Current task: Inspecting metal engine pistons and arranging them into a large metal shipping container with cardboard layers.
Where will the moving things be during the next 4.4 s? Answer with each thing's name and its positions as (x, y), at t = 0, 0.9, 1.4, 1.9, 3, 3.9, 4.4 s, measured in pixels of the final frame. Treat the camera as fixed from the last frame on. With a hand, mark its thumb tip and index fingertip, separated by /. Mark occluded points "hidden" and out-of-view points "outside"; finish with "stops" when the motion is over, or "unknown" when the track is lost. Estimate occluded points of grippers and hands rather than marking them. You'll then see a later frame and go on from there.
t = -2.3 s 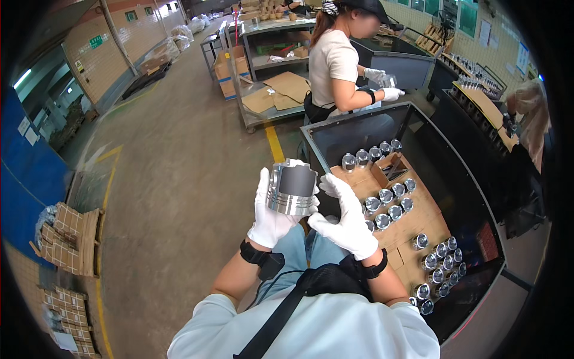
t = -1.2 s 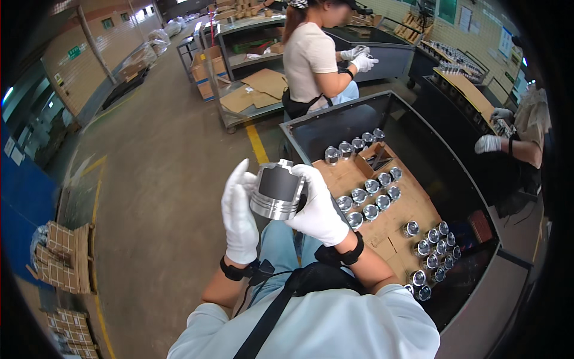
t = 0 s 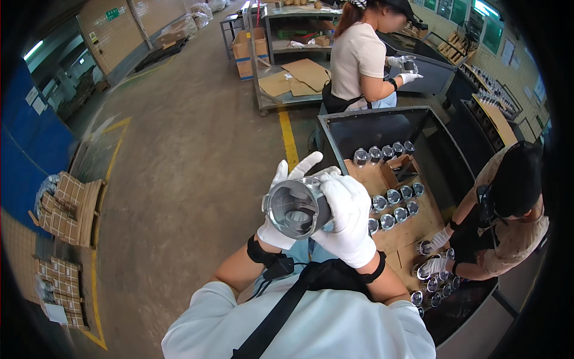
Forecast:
silver piston with dark skirt: (297, 207) (419, 239) (371, 313) (373, 298) (426, 230) stops
silver piston with dark skirt: (405, 307) (405, 307) (405, 307) (399, 287) (432, 223) (432, 223) hidden
silver piston with dark skirt: (431, 285) (431, 285) (431, 285) (431, 285) (431, 285) (436, 246) (442, 240)
silver piston with dark skirt: (416, 298) (416, 298) (416, 298) (416, 298) (416, 298) (422, 256) (431, 249)
left hand: (277, 162)/(316, 155) (390, 257)/(403, 233) (327, 284)/(350, 281) (320, 278)/(334, 265) (297, 285)/(298, 276) (322, 290)/(317, 275) (307, 298)/(308, 280)
right hand: (311, 219)/(325, 184) (433, 230)/(436, 225) (378, 313)/(380, 314) (384, 295)/(386, 295) (424, 258)/(426, 254) (433, 245)/(431, 246) (424, 257)/(427, 251)

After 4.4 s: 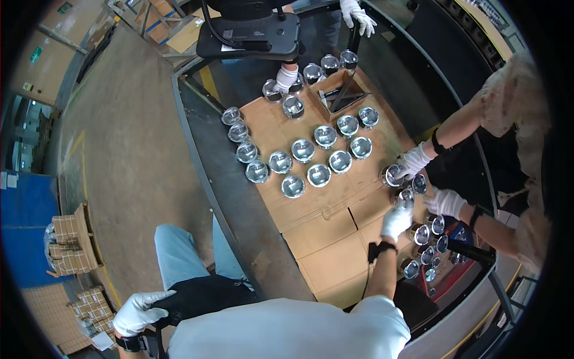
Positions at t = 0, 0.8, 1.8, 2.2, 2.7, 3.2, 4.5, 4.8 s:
silver piston with dark skirt: (292, 187) (297, 191) (83, 248) (63, 257) (61, 265) (55, 266) (276, 311) (357, 282)
left hand: (166, 315)/(171, 295) (166, 295)/(177, 277) (103, 191)/(124, 210) (78, 202)/(87, 204) (72, 227)/(83, 197) (82, 259)/(103, 206) (182, 301)/(209, 282) (178, 306)/(209, 299)
right hand: (394, 209)/(399, 200) (309, 177)/(301, 176) (109, 174)/(109, 182) (119, 253)/(98, 201) (123, 236)/(98, 210) (115, 241)/(89, 197) (312, 259)/(317, 255) (370, 276)/(375, 276)

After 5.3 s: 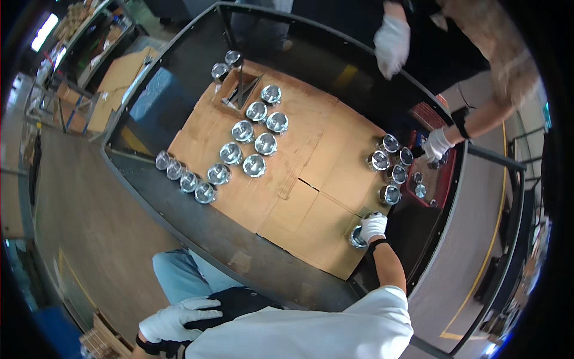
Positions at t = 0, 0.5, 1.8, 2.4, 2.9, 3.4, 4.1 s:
silver piston with dark skirt: (376, 221) (331, 117) (319, 119) stops
silver piston with dark skirt: (359, 236) (325, 138) (317, 135) stops
silver piston with dark skirt: (254, 166) (254, 166) (273, 178) (129, 265) (94, 292) (96, 298) (93, 301)
left hand: (205, 335)/(221, 315) (210, 336)/(222, 316) (204, 329)/(212, 312) (95, 269)/(134, 262) (83, 315)/(89, 265) (87, 332)/(78, 284) (126, 316)/(77, 294)
right hand: (365, 226)/(367, 222) (331, 123)/(334, 119) (282, 165)/(266, 172) (103, 239)/(111, 247) (117, 316)/(74, 277) (119, 309)/(83, 282) (123, 313)/(84, 274)

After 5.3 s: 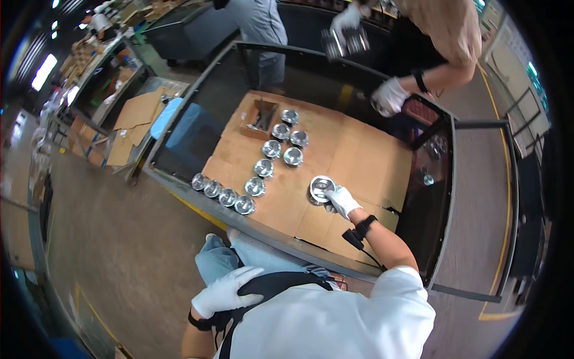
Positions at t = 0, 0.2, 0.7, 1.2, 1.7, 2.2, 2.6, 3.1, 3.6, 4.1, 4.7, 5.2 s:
silver piston with dark skirt: (321, 190) (321, 196) (319, 170) stops
silver piston with dark skirt: (293, 156) (293, 156) (293, 156) (290, 161) (286, 197) (195, 227) (145, 317) (137, 335) (139, 323) (133, 332) (139, 333) (137, 337)
left hand: (259, 301)/(259, 271) (253, 303)/(251, 278) (257, 301)/(252, 280) (255, 298)/(254, 281) (252, 300)/(251, 286) (199, 283)/(226, 268) (140, 281)/(176, 274) (129, 298)/(139, 277) (133, 294)/(138, 277) (150, 307)/(125, 294) (129, 302)/(133, 277) (126, 319)/(125, 285)
right hand: (321, 192)/(317, 197) (322, 197)/(320, 200) (318, 178)/(315, 181) (280, 167)/(291, 161) (293, 175)/(282, 187) (204, 165)/(195, 200) (135, 242)/(142, 261) (189, 314)/(129, 287) (186, 306)/(135, 265) (177, 295)/(143, 287) (180, 306)/(133, 282) (179, 300)/(136, 288)

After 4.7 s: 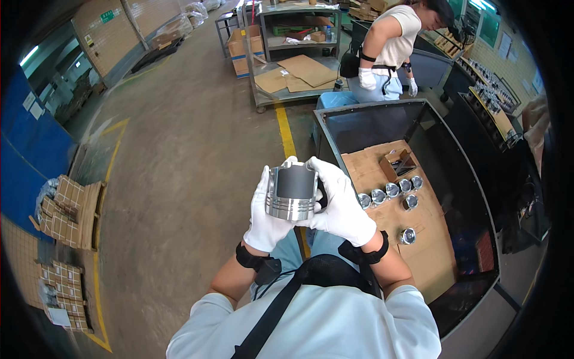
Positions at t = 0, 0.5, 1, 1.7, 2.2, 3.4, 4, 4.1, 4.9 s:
silver piston with dark skirt: (407, 236) (407, 236) (407, 236) (407, 236) (407, 236) (407, 236) (403, 244) (403, 246) (434, 231)
silver piston with dark skirt: (292, 193) (295, 194) (282, 194) (317, 192) (347, 198) (391, 211) (385, 251) (386, 254) (422, 240)
left hand: (263, 168)/(298, 160) (248, 174)/(277, 157) (255, 172)/(300, 165) (278, 162)/(313, 166) (320, 164)/(339, 171) (349, 243)/(359, 224) (293, 271)/(297, 260) (291, 274)/(292, 265) (274, 287)/(276, 284)
right hand: (302, 214)/(313, 162) (314, 209)/(313, 168) (307, 237)/(312, 179) (325, 236)/(351, 159) (363, 214)/(344, 196) (395, 210)/(396, 202) (395, 246)/(399, 243) (394, 247)/(398, 244) (431, 227)/(431, 229)

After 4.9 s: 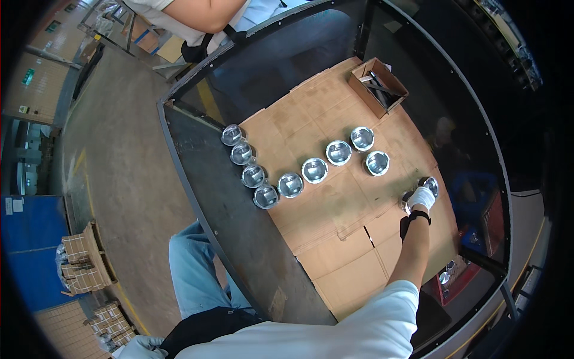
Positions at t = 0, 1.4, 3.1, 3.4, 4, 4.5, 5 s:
silver piston with dark skirt: (428, 187) (421, 215) stops
silver piston with dark skirt: (410, 201) (404, 226) stops
silver piston with dark skirt: (377, 163) (186, 313) (77, 289) (71, 293) (78, 309) (74, 301) (71, 326)
left hand: (164, 349)/(171, 342) (167, 315)/(180, 305) (70, 257)/(70, 260) (65, 271)/(69, 257) (75, 305)/(88, 279) (115, 309)/(66, 276) (89, 332)/(69, 279)
right hand: (423, 182)/(422, 184) (220, 219)/(193, 272) (110, 298)/(72, 253) (96, 300)/(52, 269) (114, 306)/(75, 279) (110, 301)/(67, 263) (109, 328)/(71, 325)

